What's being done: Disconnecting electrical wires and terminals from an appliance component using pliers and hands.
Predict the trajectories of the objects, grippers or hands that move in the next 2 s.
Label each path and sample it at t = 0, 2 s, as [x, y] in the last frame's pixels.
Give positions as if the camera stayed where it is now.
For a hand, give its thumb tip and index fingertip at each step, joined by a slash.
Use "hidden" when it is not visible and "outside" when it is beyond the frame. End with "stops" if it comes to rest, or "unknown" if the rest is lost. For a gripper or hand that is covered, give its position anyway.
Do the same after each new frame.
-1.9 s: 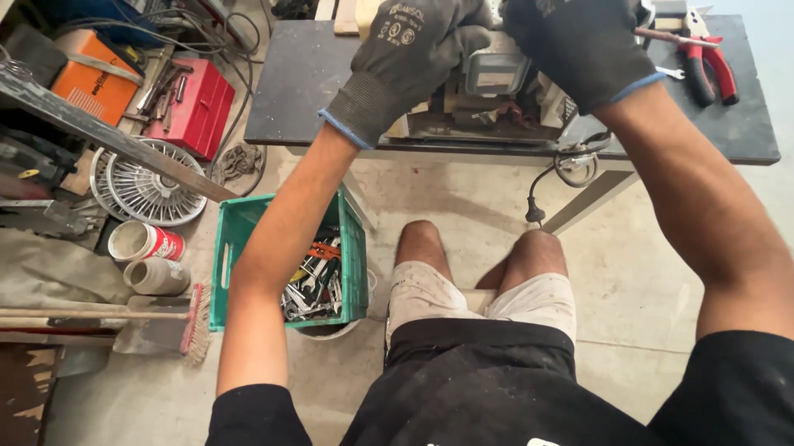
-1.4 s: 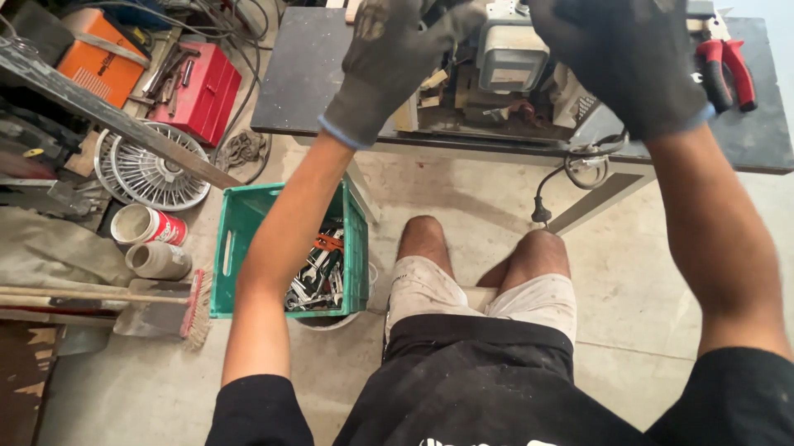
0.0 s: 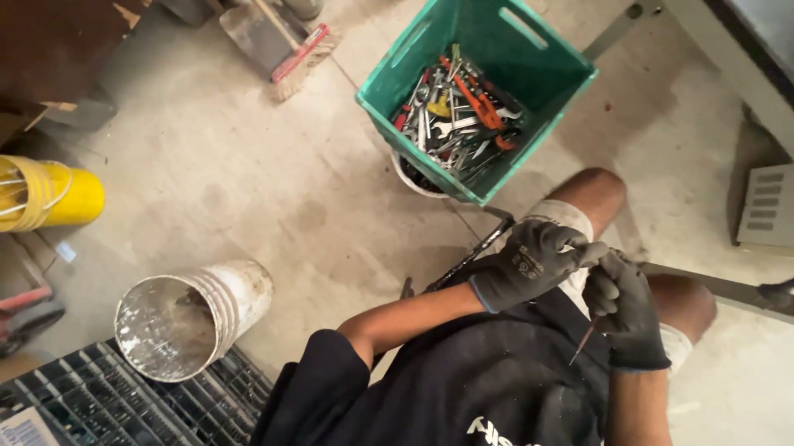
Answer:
left hand: [599, 249]/[597, 241] [567, 242]/[587, 245]
right hand: [601, 251]/[587, 262] [747, 390]/[733, 370]

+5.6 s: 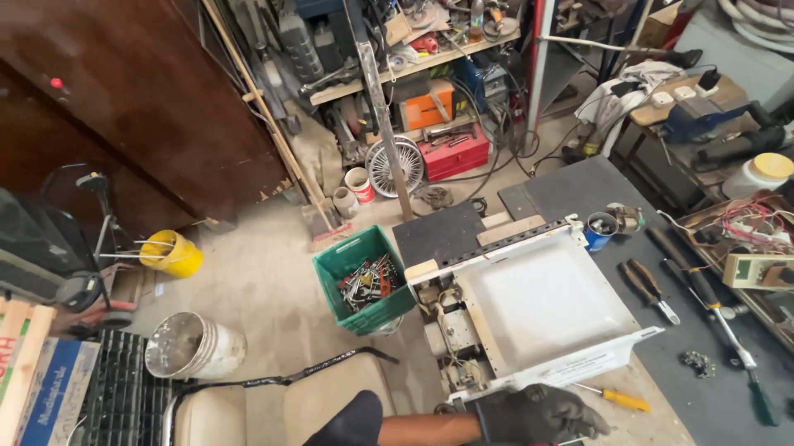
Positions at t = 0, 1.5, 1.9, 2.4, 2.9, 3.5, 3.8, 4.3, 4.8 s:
black-handled screwdriver: hidden outside outside outside outside [691, 443] [690, 427] [679, 421] [675, 421]
left hand: [580, 433]/[579, 435] outside outside outside outside [570, 445]/[564, 443] [568, 439]/[562, 436] stops

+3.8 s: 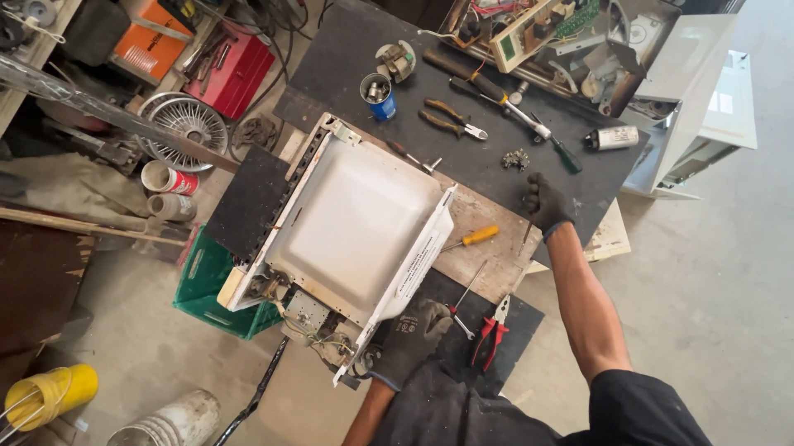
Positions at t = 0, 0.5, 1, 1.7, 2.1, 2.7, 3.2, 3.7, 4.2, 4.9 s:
black-handled screwdriver: [531, 222] [525, 220] [523, 223] [532, 230] [559, 337] [546, 406] [514, 384] [502, 360] [505, 358] [430, 364]
left hand: [448, 320]/[445, 318] [446, 319]/[445, 318] [445, 318]/[444, 316] [446, 321]/[447, 320] [453, 332]/[452, 327] [455, 392]/[456, 383] [401, 436]/[404, 425] [309, 417]/[314, 408] [274, 326]/[281, 306] [291, 327]/[298, 317]
right hand: [532, 174]/[534, 180] [525, 175]/[527, 180] [522, 180]/[526, 185] [531, 186]/[538, 195] [572, 286]/[577, 295] [574, 379]/[568, 379] [528, 396]/[515, 383] [488, 366]/[502, 362] [502, 358]/[509, 368] [303, 353]/[297, 344]

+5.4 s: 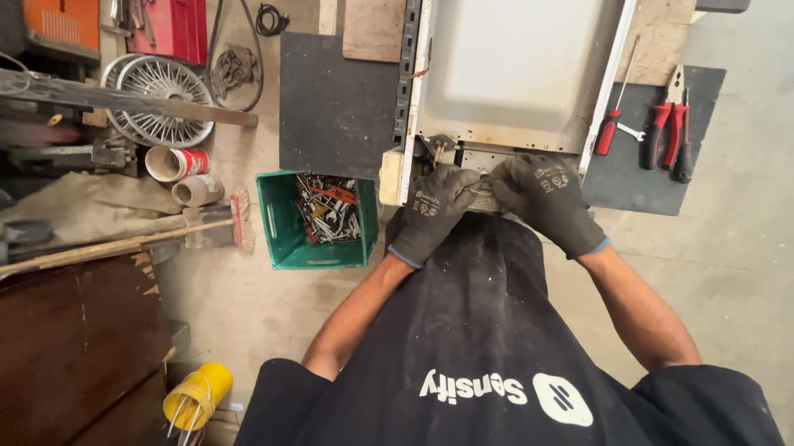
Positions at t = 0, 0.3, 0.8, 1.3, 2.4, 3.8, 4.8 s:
small round metal thermostat: hidden [486, 178] [487, 183] [485, 194] [492, 181] hidden hidden
left hand: [476, 188]/[475, 181] [477, 202]/[478, 182] [485, 185]/[492, 172] [487, 192]/[489, 181] [488, 182]/[489, 177] [450, 154]/[426, 159] [444, 161]/[425, 158]
right hand: [492, 189]/[504, 184] [492, 193]/[507, 182] [498, 199]/[511, 185] [496, 202]/[510, 187] [496, 186]/[505, 183] [476, 169]/[480, 161] [451, 154]/[464, 150]

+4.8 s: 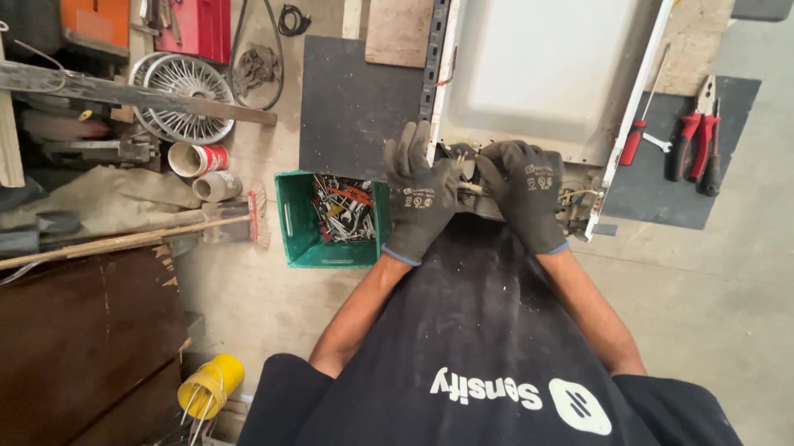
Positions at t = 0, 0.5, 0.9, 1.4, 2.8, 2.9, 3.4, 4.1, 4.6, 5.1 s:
left hand: [466, 169]/[447, 166] [464, 174]/[445, 169] [456, 168]/[443, 173] [455, 158]/[442, 171] [476, 158]/[461, 151] [474, 152]/[458, 151] [461, 170]/[448, 146] [476, 170]/[445, 141] [464, 172]/[459, 144] [476, 165]/[454, 165]
right hand: [474, 163]/[487, 159] [476, 161]/[488, 162] [474, 163]/[486, 160] [473, 165]/[486, 160] [728, 178]/[718, 180] [713, 176]/[706, 175] [716, 144]/[703, 146] [666, 166]/[658, 169] [660, 169]/[651, 173] [654, 162]/[645, 168]

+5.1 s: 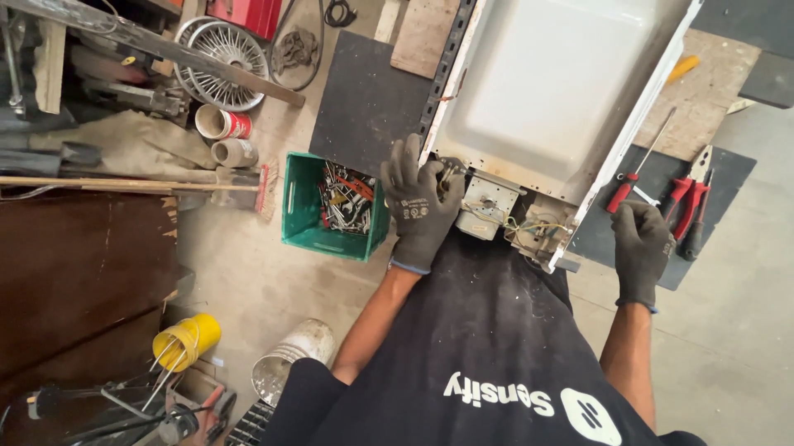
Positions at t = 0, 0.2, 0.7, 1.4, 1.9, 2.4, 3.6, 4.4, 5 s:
left hand: [457, 177]/[437, 172] [450, 172]/[439, 176] [455, 171]/[440, 178] [456, 170]/[442, 168] [454, 168]/[440, 171] [443, 184]/[430, 184] [450, 176]/[435, 161] stops
right hand: [625, 210]/[617, 214] [630, 216]/[623, 218] [624, 220]/[616, 222] [615, 223]/[608, 224] [603, 225]/[597, 223] [600, 236]/[595, 236] [593, 236]/[587, 235] [600, 242]/[595, 246] [593, 231]/[591, 234]

